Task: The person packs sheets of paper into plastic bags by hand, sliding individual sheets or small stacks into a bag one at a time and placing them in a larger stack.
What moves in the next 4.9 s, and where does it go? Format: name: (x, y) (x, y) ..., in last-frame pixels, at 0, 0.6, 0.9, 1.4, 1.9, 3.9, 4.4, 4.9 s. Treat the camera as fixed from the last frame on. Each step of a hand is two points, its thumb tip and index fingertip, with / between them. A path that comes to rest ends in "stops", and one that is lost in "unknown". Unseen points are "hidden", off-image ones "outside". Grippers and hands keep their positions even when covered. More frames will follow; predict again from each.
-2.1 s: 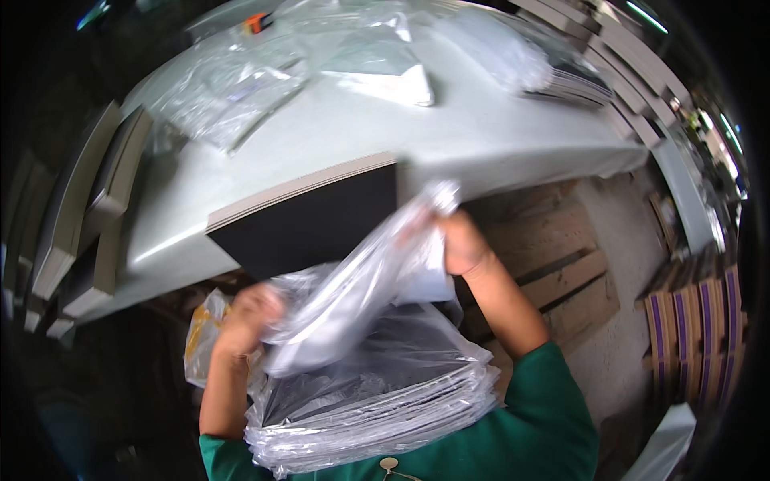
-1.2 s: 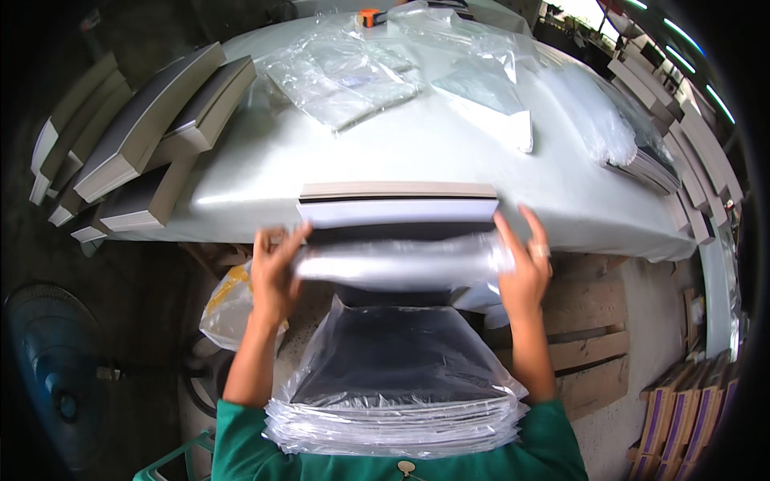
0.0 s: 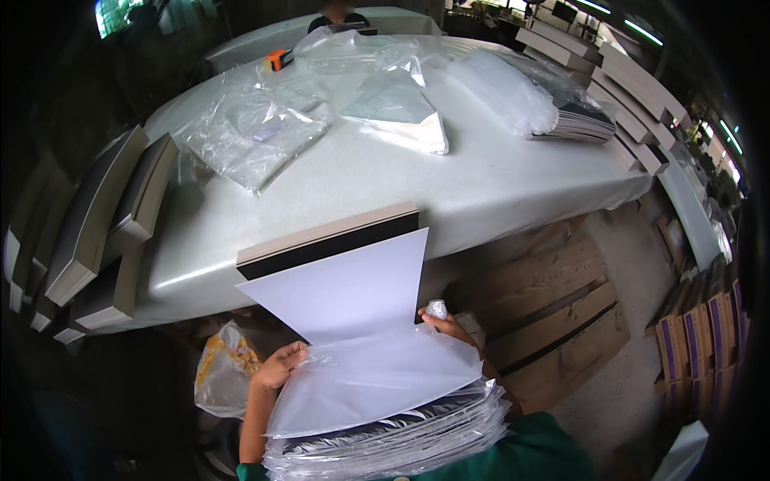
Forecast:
bunch of clear plastic bags: (451, 320) (418, 292) (394, 283) (366, 287) (389, 296) (464, 277) (448, 319) (428, 308)
black and white paper sheet: (349, 286) (349, 286) (349, 286) (349, 286) (349, 286) (349, 286) (349, 286) (328, 307)
clear plastic bag: (373, 382) (369, 399) stops
clear plastic bag: hidden hidden hidden hidden hidden (385, 338) (348, 331) (324, 291)
left hand: (308, 354)/(307, 357) (352, 350)/(338, 315) (338, 286)/(338, 293) (367, 312)/(361, 299) (354, 303)/(349, 295) (322, 364)/(333, 367) (267, 318)/(284, 316) (245, 301)/(242, 300)
right hand: (425, 315)/(421, 316) (416, 255)/(349, 253) (377, 270)/(361, 268) (362, 295)/(355, 299) (376, 278)/(376, 271) (447, 316)/(440, 294) (445, 309)/(417, 296) (451, 250)/(437, 232)

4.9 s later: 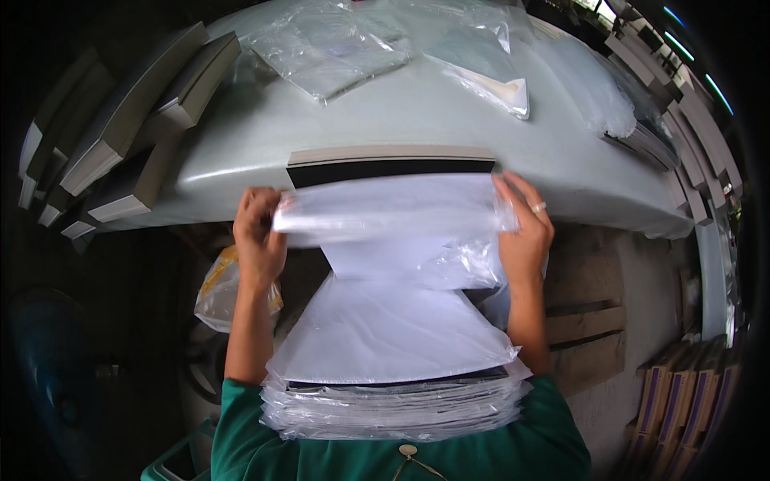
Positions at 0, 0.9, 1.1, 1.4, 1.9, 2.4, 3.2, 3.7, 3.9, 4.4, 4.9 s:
bunch of clear plastic bags: (479, 262) (492, 267) (466, 256) (449, 241) (446, 238) (491, 237) (489, 268) (513, 255) (519, 283) (473, 275) (459, 243)
black and white paper sheet: (391, 228) (405, 341) (405, 341) (405, 341) (405, 341) (405, 341) (405, 341) (405, 341) (405, 341) hidden hidden
black and white paper sheet: hidden (383, 189) (383, 189) (383, 189) (383, 189) (383, 189) (383, 189) (398, 287) (402, 271) (387, 321) (404, 332)
clear plastic bag: (391, 210) (405, 341) (405, 341) (405, 341) (405, 341) (405, 341) (405, 341) (405, 341) (405, 341) hidden hidden
clear plastic bag: hidden hidden hidden hidden hidden (443, 286) (372, 250) (399, 287) (402, 271) (387, 321) (404, 333)
left hand: (287, 208)/(284, 206) (325, 273)/(325, 275) (411, 257)/(408, 248) (415, 228)/(407, 236) (401, 221)/(402, 231) (387, 325)/(388, 320) (272, 286)/(304, 250) (295, 287)/(298, 283) (308, 259)/(318, 255) (330, 271)/(335, 269) (426, 241)/(422, 243)
right hand: (515, 211)/(510, 188) (498, 243)/(485, 241) (494, 218)/(433, 187) (444, 223)/(430, 209) (440, 217)/(431, 220) (490, 230)/(478, 226) (510, 231)/(505, 208) (516, 264)/(512, 251) (512, 266)/(503, 261) (453, 263)/(452, 262) (460, 234)/(420, 192)

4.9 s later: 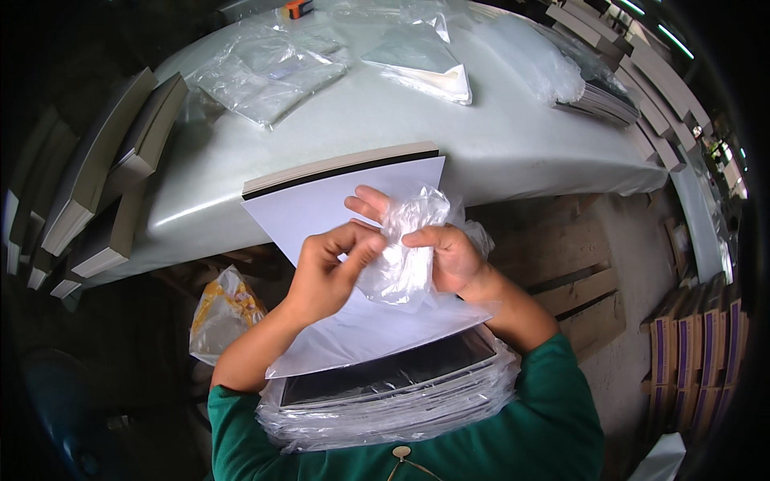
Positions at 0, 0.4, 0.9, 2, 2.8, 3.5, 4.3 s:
bunch of clear plastic bags: (411, 240) (390, 248) (396, 236) (452, 263) (477, 226) (473, 244) (371, 224)
black and white paper sheet: (331, 210) (331, 210) (331, 210) (331, 210) (361, 272) (360, 335) (360, 335)
clear plastic bag: hidden hidden hidden (346, 264) (356, 275) (360, 335) (360, 335)
left hand: (378, 245)/(377, 248) (367, 243)/(362, 244) (364, 247)/(358, 237) (256, 249)/(275, 239) (283, 288)/(287, 285) (297, 300)/(296, 299) (324, 213)/(334, 220)
right hand: (409, 232)/(366, 198) (393, 234)/(370, 223) (390, 224)/(379, 218) (445, 275)/(423, 259) (494, 249)/(485, 232) (484, 210)/(476, 195) (371, 209)/(355, 201)

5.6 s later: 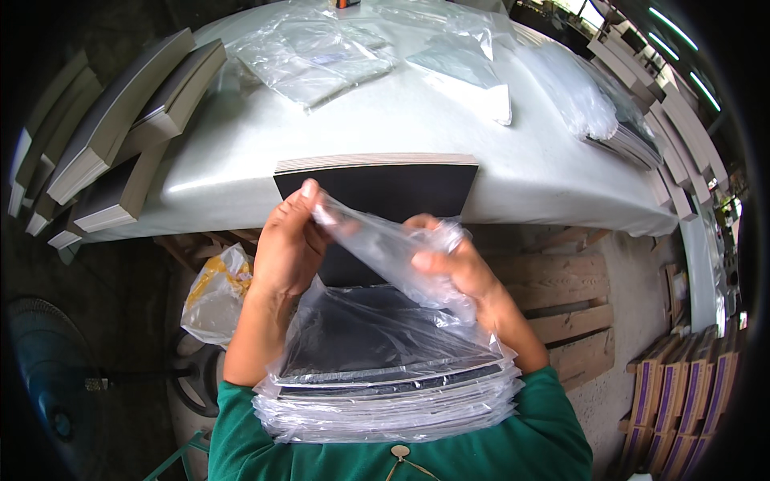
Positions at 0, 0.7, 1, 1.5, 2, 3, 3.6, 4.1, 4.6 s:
bunch of clear plastic bags: (445, 265) (457, 273) (474, 269) (518, 246) (446, 282) (418, 225) (456, 238) (484, 238) (467, 263)
black and white paper sheet: (385, 198) (385, 198) (385, 198) (369, 295) (383, 305) (386, 331) stops
clear plastic bag: (379, 243) (358, 262) (369, 245) (376, 298) (384, 305) (387, 332) stops
clear plastic bag: hidden hidden hidden hidden hidden hidden (383, 253) (414, 282) (367, 244)
left hand: (327, 201)/(341, 218) (275, 222)/(292, 228) (259, 300)/(263, 289) (287, 304)/(290, 299) (314, 284)/(320, 279) (390, 229)/(379, 223) (331, 252)/(348, 259) (325, 288)/(342, 283) (238, 261)/(258, 239)
right hand: (413, 256)/(411, 248) (464, 287)/(441, 271) (487, 220)/(489, 203) (494, 272)/(492, 263) (435, 281)/(433, 286) (424, 206)/(400, 195) (458, 236)/(444, 225) (514, 228)/(495, 232) (483, 205)/(493, 215)

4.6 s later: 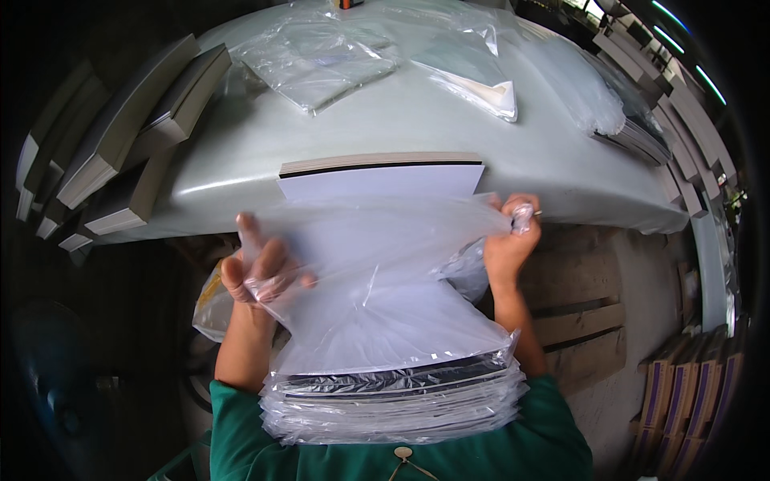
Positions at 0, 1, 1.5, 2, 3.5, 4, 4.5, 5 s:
bunch of clear plastic bags: (475, 262) (475, 283) (438, 236) (415, 240) hidden hidden hidden hidden
black and white paper sheet: (383, 204) (397, 324) (392, 332) (392, 332) (392, 332) (392, 332) (392, 332) hidden
black and white paper sheet: hidden (372, 200) (372, 200) (372, 200) (372, 200) (369, 230) (392, 280) (390, 317)
clear plastic bag: (373, 243) (397, 324) (392, 332) (392, 332) (392, 332) (392, 332) (392, 332) hidden
clear plastic bag: hidden hidden hidden hidden (423, 274) (367, 206) (393, 278) (390, 317)
left hand: (246, 259)/(265, 238) (329, 276)/(333, 274) (418, 257)/(407, 235) (397, 242)/(387, 234) (313, 246)/(327, 258) (278, 218)/(281, 181) (298, 273)/(308, 266) (332, 274)/(335, 271)
right hand: (492, 204)/(502, 214) (449, 271)/(444, 273) (459, 223)/(405, 181) (428, 220)/(424, 214) (531, 259)/(485, 219) (492, 191)/(482, 162) (503, 277)/(497, 251) (436, 278)/(437, 268)

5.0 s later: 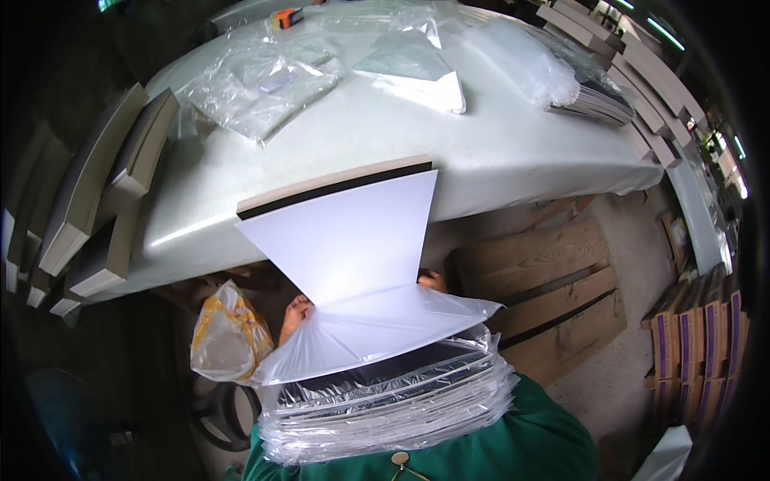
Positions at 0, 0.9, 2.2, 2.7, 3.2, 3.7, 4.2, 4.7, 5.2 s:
bunch of clear plastic bags: (415, 75) (422, 86) (429, 95) (463, 5) (328, 286) (298, 262) (321, 252) (366, 234) (388, 255)
black and white paper sheet: (375, 331) (399, 347) stops
clear plastic bag: (375, 331) (399, 347) stops
left hand: (310, 302)/(312, 299) (358, 379)/(380, 339) (369, 384)/(387, 347) (309, 375)/(356, 300) (269, 233)/(275, 225) (181, 244)/(157, 224) (311, 255)/(294, 232) (267, 196)/(262, 192) (356, 277)/(344, 260)
right hand: (413, 282)/(412, 272) (463, 53)/(466, 60) (440, 64)/(447, 57) outside (390, 299)/(352, 255) (403, 185)/(394, 175) (367, 176)/(348, 179) (423, 165)/(380, 166) (364, 265)/(351, 246)

